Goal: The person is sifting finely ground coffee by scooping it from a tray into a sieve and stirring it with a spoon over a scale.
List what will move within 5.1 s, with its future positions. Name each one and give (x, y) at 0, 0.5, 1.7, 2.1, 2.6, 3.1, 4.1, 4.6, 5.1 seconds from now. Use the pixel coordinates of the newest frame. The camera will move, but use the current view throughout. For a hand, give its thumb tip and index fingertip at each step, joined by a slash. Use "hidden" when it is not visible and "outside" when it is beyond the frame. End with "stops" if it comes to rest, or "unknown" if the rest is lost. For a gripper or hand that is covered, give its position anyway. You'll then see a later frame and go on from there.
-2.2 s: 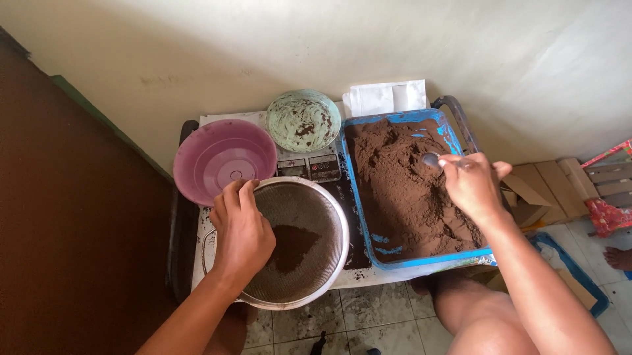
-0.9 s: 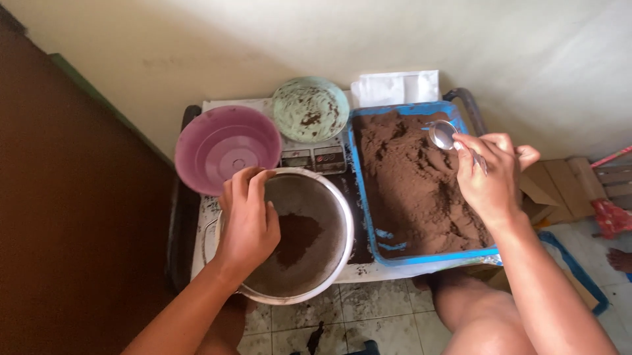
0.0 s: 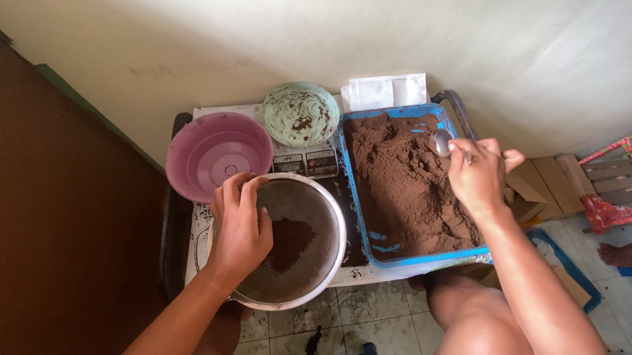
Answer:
metal spoon: (453, 149) (448, 150) (446, 153) (454, 149) (359, 194) (440, 145) (402, 170) (419, 150) (434, 161)
left hand: (259, 212)/(266, 182) (260, 213)/(265, 182) (259, 213)/(262, 182) (260, 214)/(264, 182) (247, 209)/(253, 177) (269, 207)/(259, 177) (248, 205)/(253, 176) (253, 207)/(252, 176) (258, 210)/(257, 181)
right hand: (454, 147)/(449, 149) (451, 146)/(450, 150) (451, 154)/(445, 153) (458, 147)/(454, 149) (355, 193)/(347, 191) (447, 143)/(435, 146) (405, 166)/(393, 166) (425, 144)/(411, 147) (436, 160)/(432, 160)

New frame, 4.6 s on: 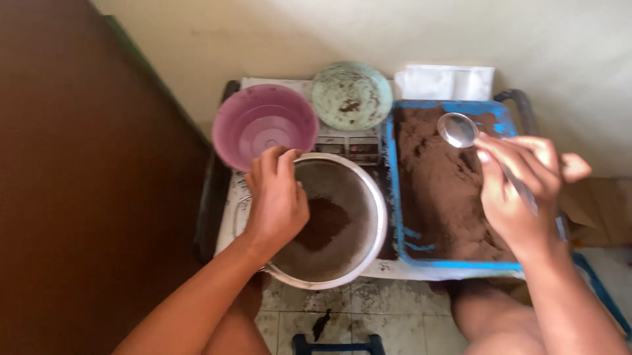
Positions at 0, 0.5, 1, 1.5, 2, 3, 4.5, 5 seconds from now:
metal spoon: (483, 150) (487, 164) (487, 159) (370, 226) (351, 205) (364, 211) (345, 222) (347, 216)
left hand: (294, 184)/(298, 153) (298, 188)/(302, 159) (298, 185)/(301, 154) (287, 189)/(296, 153) (284, 189)/(293, 153) (276, 189)/(289, 152) stops
right hand: (491, 145)/(475, 145) (490, 163)/(484, 163) (494, 154)/(479, 154) (368, 235)/(357, 231) (350, 212)/(342, 206) (367, 216)/(353, 211) (343, 230)/(331, 226) (348, 223)/(341, 223)

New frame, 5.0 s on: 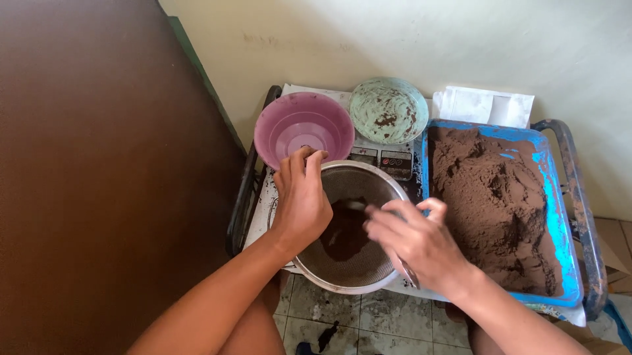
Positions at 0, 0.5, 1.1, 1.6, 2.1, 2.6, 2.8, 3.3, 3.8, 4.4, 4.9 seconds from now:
metal spoon: (378, 225) (381, 220) (381, 217) (375, 234) (378, 224) (374, 237) (373, 237) (403, 214) (382, 254) (379, 223) (379, 222)
right hand: (378, 232)/(371, 231) (380, 232)/(368, 229) (382, 226)/(373, 225) (380, 238)/(366, 239) (376, 231)/(365, 225) (366, 243)/(358, 236) (366, 244)/(364, 240) (398, 221)/(389, 210) (376, 261)/(370, 253) (374, 236)/(369, 229) (372, 240)/(373, 227)

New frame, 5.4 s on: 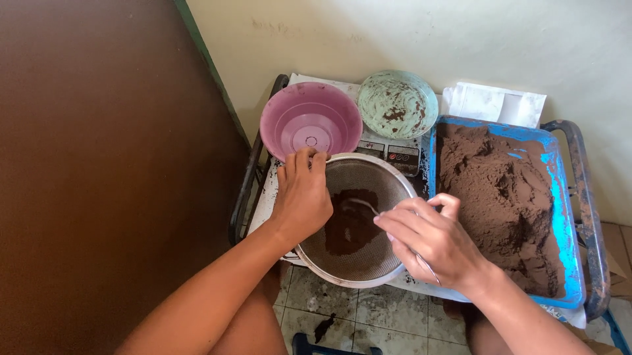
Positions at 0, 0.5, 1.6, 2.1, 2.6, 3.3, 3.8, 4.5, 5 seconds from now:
metal spoon: (387, 223) (391, 216) (386, 221) (408, 202) (409, 196) (399, 206) stops
left hand: (315, 188)/(326, 159) (314, 187)/(324, 159) (316, 187)/(325, 161) (349, 193)/(348, 182) (361, 201)/(345, 192) (350, 192)/(341, 189) (354, 192)/(342, 188) (355, 192)/(342, 184) (345, 189)/(340, 187)
right hand: (392, 231)/(376, 225) (397, 225)/(384, 220) (392, 231)/(378, 227) (422, 205)/(400, 203) (428, 205)/(402, 196) (411, 218)/(388, 206) (406, 222)/(385, 206) stops

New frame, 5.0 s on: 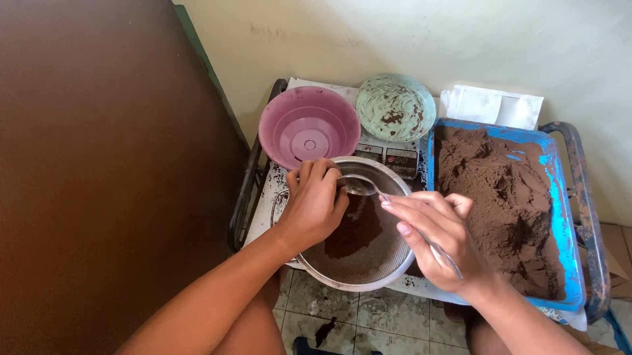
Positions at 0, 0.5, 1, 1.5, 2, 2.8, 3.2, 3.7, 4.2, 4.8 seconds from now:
metal spoon: (395, 207) (401, 208) (403, 223) (404, 226) (418, 205) (418, 204) (410, 211) stops
left hand: (343, 192)/(338, 190) (344, 183)/(341, 181) (367, 199)/(362, 192) (373, 214)/(366, 210) (348, 192)/(341, 190) (377, 222)/(372, 199) (373, 224)/(375, 183) (370, 222)/(371, 181) (372, 215)/(388, 193) (369, 222)/(371, 186)
right hand: (401, 226)/(385, 208) (412, 221)/(392, 207) (410, 220)/(387, 220) (413, 222)/(390, 225) (436, 202)/(408, 203) (440, 201)/(407, 198) (428, 211)/(400, 206) (429, 210)/(401, 204) (432, 210)/(405, 205) (424, 212)/(399, 208)

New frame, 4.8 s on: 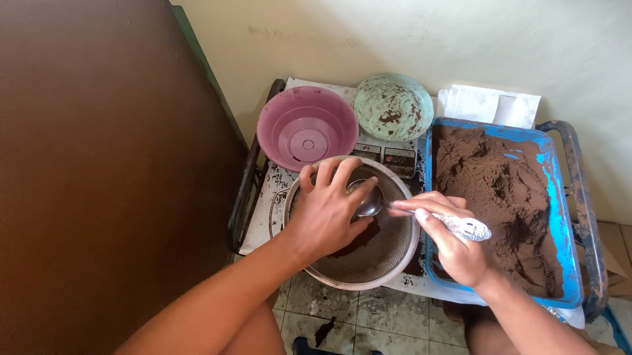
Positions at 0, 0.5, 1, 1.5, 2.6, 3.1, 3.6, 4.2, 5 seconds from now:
metal spoon: (404, 209) (407, 204) (408, 203) (412, 196) (406, 195) (403, 194) (400, 200) (410, 199) (407, 208)
left hand: (366, 221)/(368, 185) (368, 204)/(362, 179) (366, 191)/(358, 192) (355, 183)/(338, 196) (364, 214)/(364, 175) (352, 205)/(359, 168) (361, 202)/(368, 166) (372, 206)/(368, 166) (368, 218)/(359, 183)
right hand: (421, 210)/(396, 207) (421, 209)/(399, 201) (423, 206)/(399, 198) (431, 200)/(404, 191) (441, 198)/(408, 187) (441, 206)/(424, 196) (430, 215)/(417, 208) (437, 212)/(436, 206) (433, 220)/(435, 216)

